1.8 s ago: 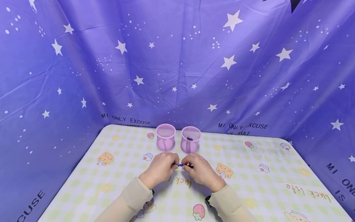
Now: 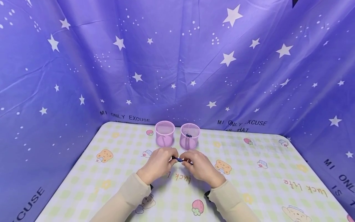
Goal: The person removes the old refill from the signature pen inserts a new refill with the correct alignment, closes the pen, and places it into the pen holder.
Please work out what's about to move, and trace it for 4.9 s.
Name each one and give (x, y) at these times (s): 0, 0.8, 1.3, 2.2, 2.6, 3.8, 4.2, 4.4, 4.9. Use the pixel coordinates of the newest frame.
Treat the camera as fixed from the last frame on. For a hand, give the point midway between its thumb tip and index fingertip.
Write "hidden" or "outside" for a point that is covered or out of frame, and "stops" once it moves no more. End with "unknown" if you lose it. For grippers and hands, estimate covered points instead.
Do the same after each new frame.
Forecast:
blue signature pen: (181, 160) (184, 158) (186, 156) (187, 151) (189, 147) (194, 139) stops
left hand: (182, 160) (180, 156) (180, 155) (182, 150) (185, 146) (188, 140) (190, 139) stops
right hand: (186, 162) (189, 160) (191, 158) (192, 153) (193, 149) (198, 140) (198, 139) stops

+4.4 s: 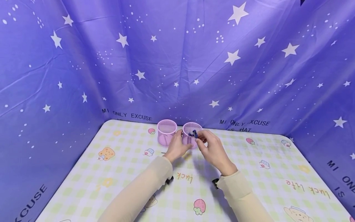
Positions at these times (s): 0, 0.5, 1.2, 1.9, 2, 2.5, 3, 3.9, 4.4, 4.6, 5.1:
blue signature pen: (196, 136) (197, 135) (201, 133) (201, 131) (200, 131) (199, 132) (197, 133) (196, 135) stops
right hand: (201, 139) (203, 137) (208, 132) (208, 130) (207, 130) (206, 131) (204, 132) (203, 133) (203, 134) stops

